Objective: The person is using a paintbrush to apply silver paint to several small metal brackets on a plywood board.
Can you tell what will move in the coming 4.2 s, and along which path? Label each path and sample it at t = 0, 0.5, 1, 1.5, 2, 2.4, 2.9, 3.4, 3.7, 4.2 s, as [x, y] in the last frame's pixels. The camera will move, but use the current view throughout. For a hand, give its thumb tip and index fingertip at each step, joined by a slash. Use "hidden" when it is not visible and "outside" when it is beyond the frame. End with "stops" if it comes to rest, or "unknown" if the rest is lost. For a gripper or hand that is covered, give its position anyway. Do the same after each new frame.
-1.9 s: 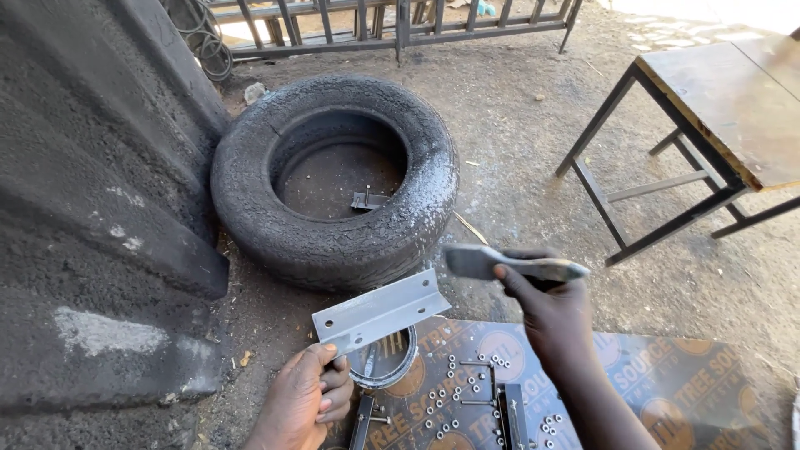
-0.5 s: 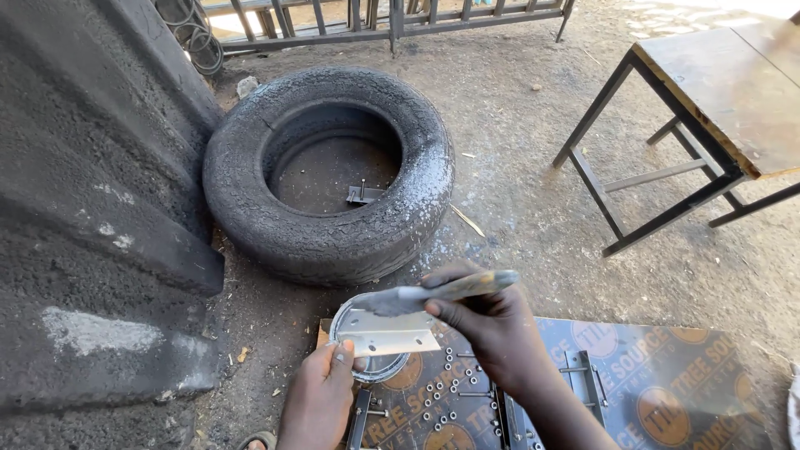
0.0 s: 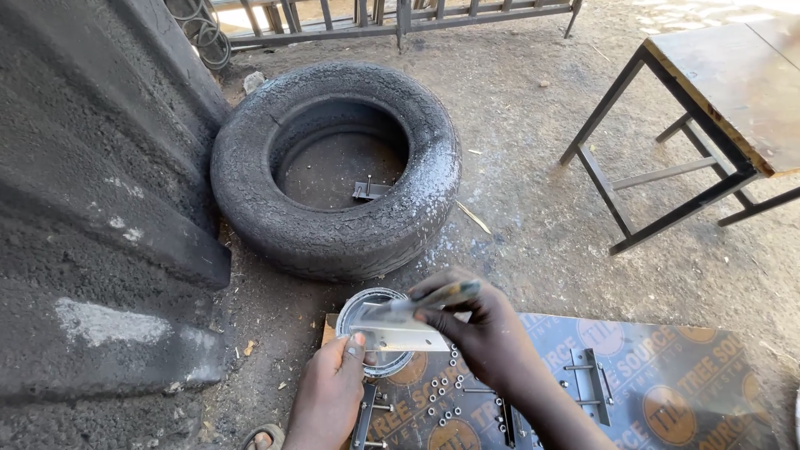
paintbrush: [419, 302] [442, 292] [442, 296] [509, 262] [490, 272] [430, 294] [499, 245] [499, 265] [470, 262] [399, 316]
silver angle bracket with holes: [400, 333] [382, 314] [382, 307] [371, 300] [328, 262] [374, 280] [361, 285] [387, 293] [381, 310] [378, 332]
left hand: [358, 334]/[373, 371] [346, 331]/[365, 352] [338, 329]/[359, 346] [326, 332]/[342, 345] [302, 323]/[312, 336] [335, 331]/[349, 348] [325, 331]/[337, 344] [337, 327]/[355, 347] [339, 333]/[353, 353] [350, 343]/[365, 354]
right hand: [416, 310]/[416, 309] [446, 286]/[448, 284] [423, 303]/[428, 309] [505, 260]/[506, 257] [488, 268]/[487, 267] [437, 283]/[434, 289] [515, 244]/[515, 244] [512, 259]/[512, 265] [473, 269]/[469, 252] [403, 325]/[395, 316]

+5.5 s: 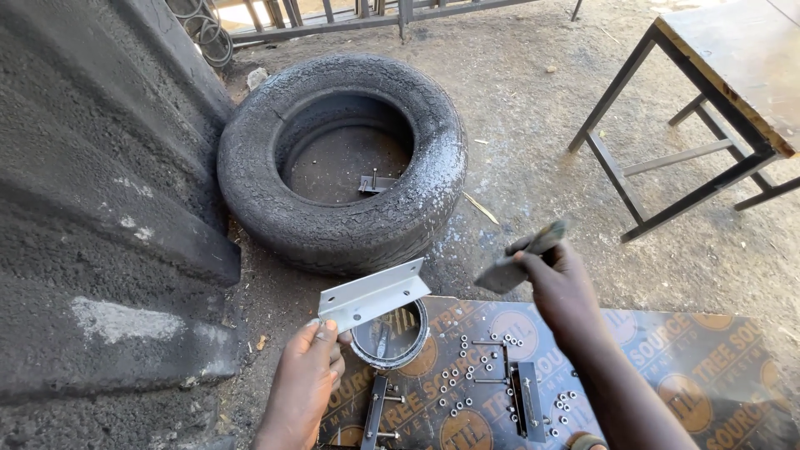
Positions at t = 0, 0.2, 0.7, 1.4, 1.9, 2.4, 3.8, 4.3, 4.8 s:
paintbrush: [520, 259] [486, 292] [387, 355] [404, 364] [439, 316] [538, 305] [519, 304] [571, 374] [555, 341]
silver angle bracket with holes: [374, 295] [362, 306] [385, 318] [379, 367] [406, 385] [410, 336] [424, 287] [452, 295] [455, 285]
U-shaped metal handle with two bolts: [502, 363] [502, 363] [502, 363] [502, 363] [502, 363] [502, 363] [510, 327] [527, 350] [546, 274]
left hand: [331, 322]/[348, 332] [330, 321]/[344, 337] [359, 336]/[368, 351] [394, 380]/[384, 366] [367, 368]/[372, 395] [373, 343]/[386, 350] [398, 331]/[407, 318] [425, 345]/[430, 328] [426, 329]/[434, 316]
right hand: [519, 257]/[511, 249] [473, 283]/[476, 285] [380, 359]/[376, 343] [404, 370]/[419, 374] [427, 329]/[431, 323] [527, 316]/[538, 329] [498, 323]/[517, 312] [527, 322]/[525, 335] [530, 277]/[525, 284]

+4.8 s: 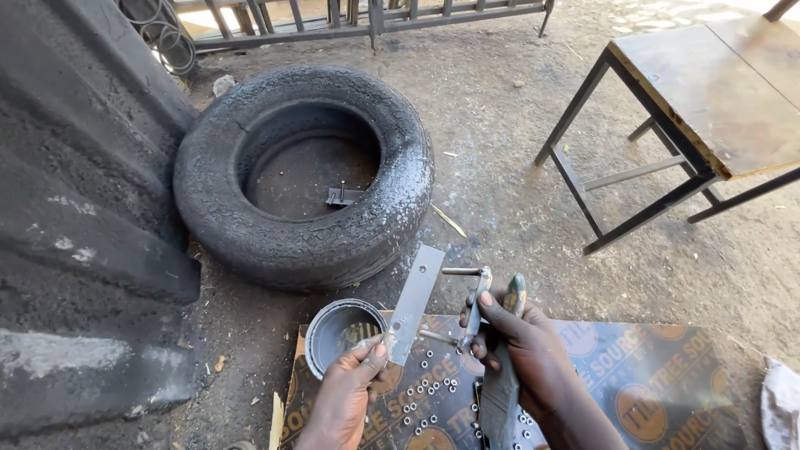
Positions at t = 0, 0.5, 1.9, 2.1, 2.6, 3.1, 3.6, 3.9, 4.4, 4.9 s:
paintbrush: [504, 363] [506, 352] [474, 386] [477, 386] [474, 381] [475, 383] [482, 395] [489, 389] [481, 327] [481, 328]
silver angle bracket with holes: [414, 304] [409, 298] [411, 323] [415, 324] [415, 324] [405, 326] [400, 324] [405, 327] [414, 339] [404, 350]
U-shaped metal handle with two bolts: [472, 309] [480, 294] [441, 333] [444, 331] [444, 331] [441, 332] [437, 331] [438, 333] [425, 342] [422, 349]
left hand: [384, 349]/[393, 335] [373, 340]/[379, 336] [378, 369]/[387, 352] [381, 369]/[388, 351] [384, 372]/[391, 353] [375, 368]/[386, 353] [368, 369]/[378, 354] [374, 369]/[385, 355] [378, 378]/[395, 368] [369, 380]/[385, 384]
right hand: [481, 298]/[477, 305] [490, 284]/[479, 288] [455, 312]/[444, 326] [458, 311]/[449, 324] [461, 313]/[454, 320] [458, 316]/[452, 322] [450, 315]/[462, 331] [450, 315]/[478, 336] [439, 325]/[479, 323] [432, 339]/[484, 317]

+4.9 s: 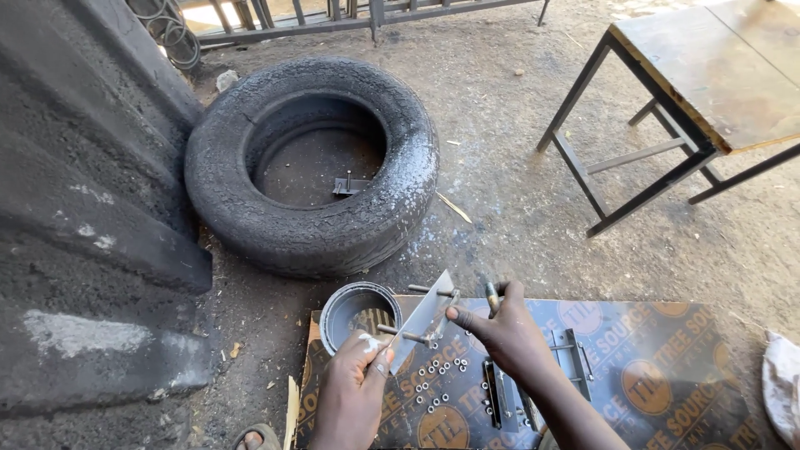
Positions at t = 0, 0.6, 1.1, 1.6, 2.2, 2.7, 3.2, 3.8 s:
paintbrush: [492, 300] [449, 320] [438, 345] [451, 334] [459, 331] [443, 337] [497, 323] [453, 374]
silver angle bracket with holes: [420, 321] [402, 330] [397, 337] [408, 337] [416, 357] [413, 351] [443, 372] [417, 409]
U-shaped metal handle with two bolts: [439, 318] [416, 335] [412, 337] [416, 350] [427, 366] [415, 350] [443, 366] [421, 395]
left hand: [388, 350]/[403, 354] [367, 346]/[372, 343] [361, 337]/[367, 333] [375, 344]/[379, 351] [386, 358]/[393, 352] [398, 363]/[401, 355] [410, 378]/[419, 370] [397, 387]/[404, 393]
right hand: [447, 310]/[495, 291] [436, 347]/[438, 307] [421, 350]/[426, 344] [428, 348]/[424, 318] [435, 367]/[444, 327] [432, 362]/[425, 321] [484, 339]/[481, 335] [430, 403]/[447, 394]

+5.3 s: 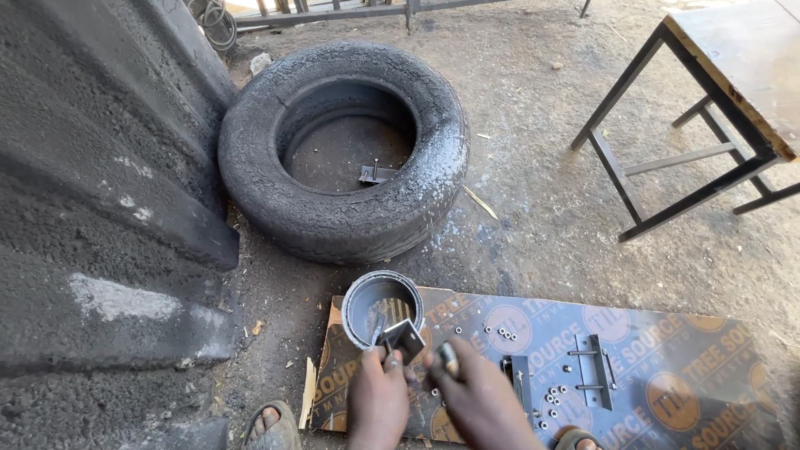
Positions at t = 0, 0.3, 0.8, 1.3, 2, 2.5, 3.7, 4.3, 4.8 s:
paintbrush: [448, 360] [509, 330] [508, 312] [468, 309] [518, 346] [487, 401] [457, 306] [440, 294] [425, 284]
silver angle bracket with holes: [400, 341] [393, 342] [378, 335] [334, 314] [388, 314] [397, 330] [354, 279] [316, 284] [346, 306]
U-shaped metal handle with two bolts: [390, 350] [378, 345] [363, 335] [305, 320] [364, 311] [374, 324] [332, 279] [291, 287] [312, 304]
dark angle bracket with bolted handle: [518, 385] [518, 385] [518, 385] [518, 385] [519, 400] [524, 386] [479, 395] stops
left hand: [394, 352]/[403, 360] [376, 349]/[381, 356] [358, 342]/[364, 347] [304, 314]/[303, 351] [358, 309]/[350, 348] [374, 327]/[366, 359] [327, 282]/[318, 315] [287, 288]/[294, 319] [320, 302]/[324, 319]
right hand: [425, 357]/[440, 377] [508, 291]/[501, 327] [514, 280]/[501, 311] [462, 307]/[458, 307] [520, 362]/[514, 362] [489, 410]/[509, 397] [466, 293]/[458, 306] [382, 299]/[394, 302] [431, 275]/[432, 290]

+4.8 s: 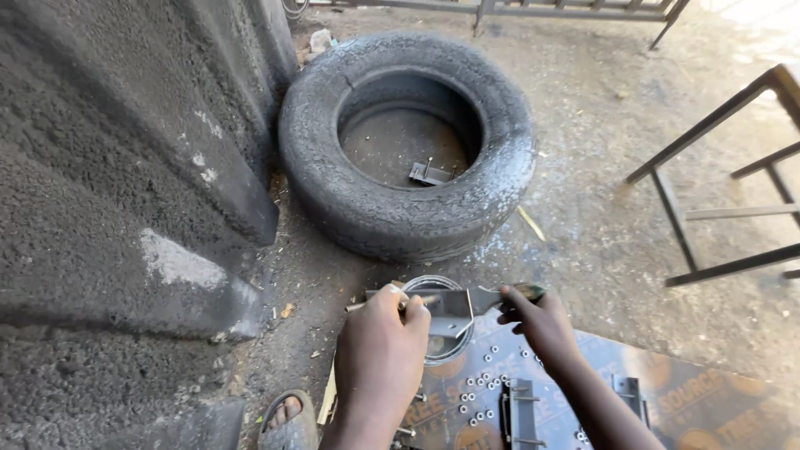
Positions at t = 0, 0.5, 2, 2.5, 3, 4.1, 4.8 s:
paintbrush: [494, 297] [580, 340] [548, 375] [561, 344] [569, 329] [523, 367] [563, 341]
silver angle bracket with holes: [438, 311] [428, 341] [464, 372] [504, 372] [493, 355] [479, 316] [480, 322]
U-shaped metal handle with two bolts: [400, 304] [412, 328] hidden hidden hidden [460, 333] [473, 335]
left hand: [412, 303]/[409, 321] [445, 341]/[432, 358] [466, 376]/[477, 393] [485, 383]/[480, 384] [479, 369]/[472, 372] [453, 349]/[470, 359] [470, 345]/[493, 364]
right hand: [503, 289]/[499, 305] [596, 333]/[577, 332] [539, 379]/[543, 380] [564, 344]/[551, 342] [574, 337]/[562, 325] [518, 378]/[541, 384] [556, 353]/[576, 353]

